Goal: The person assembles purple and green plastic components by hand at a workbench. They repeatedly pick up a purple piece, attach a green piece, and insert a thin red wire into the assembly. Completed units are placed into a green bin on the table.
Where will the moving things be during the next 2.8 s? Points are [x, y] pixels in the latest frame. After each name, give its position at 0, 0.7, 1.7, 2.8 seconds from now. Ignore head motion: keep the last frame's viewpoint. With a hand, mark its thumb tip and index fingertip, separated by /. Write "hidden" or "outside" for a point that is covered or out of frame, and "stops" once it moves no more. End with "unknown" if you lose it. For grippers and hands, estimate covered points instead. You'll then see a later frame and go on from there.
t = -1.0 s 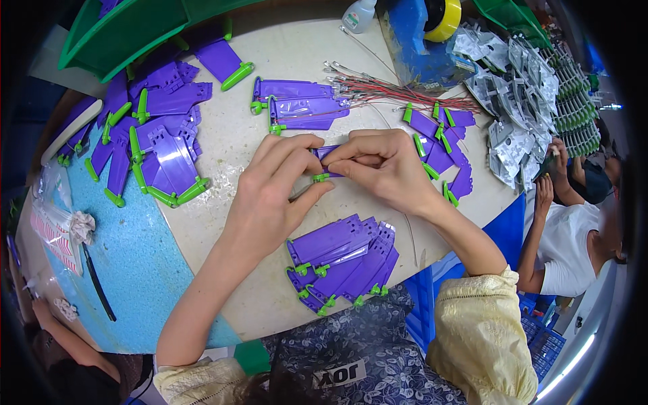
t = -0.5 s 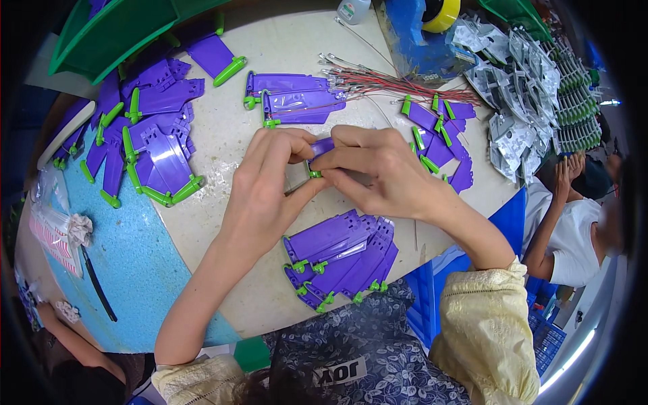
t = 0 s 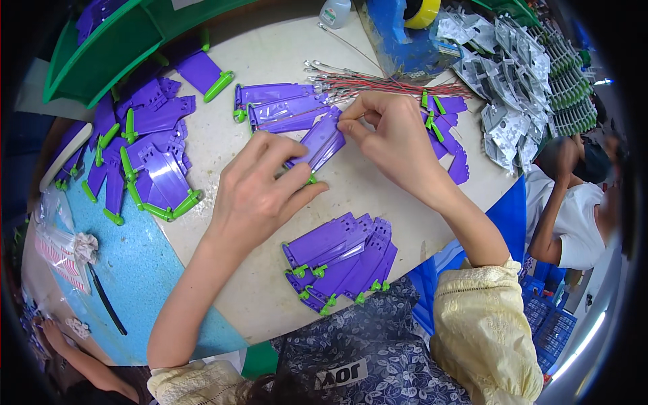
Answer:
purple plastic wing with green tip: [319, 145] [319, 142] [319, 140] [297, 121]
purple plastic wing with green tip: [320, 238] [320, 238] [320, 238] [324, 176]
thin red wire: [324, 145] [326, 142] [330, 135] [306, 121]
left hand: [313, 190]/[298, 176] [315, 187]/[319, 115] [312, 188]/[318, 148] [317, 197]/[310, 142]
right hand: [347, 124]/[346, 120] [464, 48]/[455, 63] [369, 106]/[364, 95] [320, 172]/[317, 164]

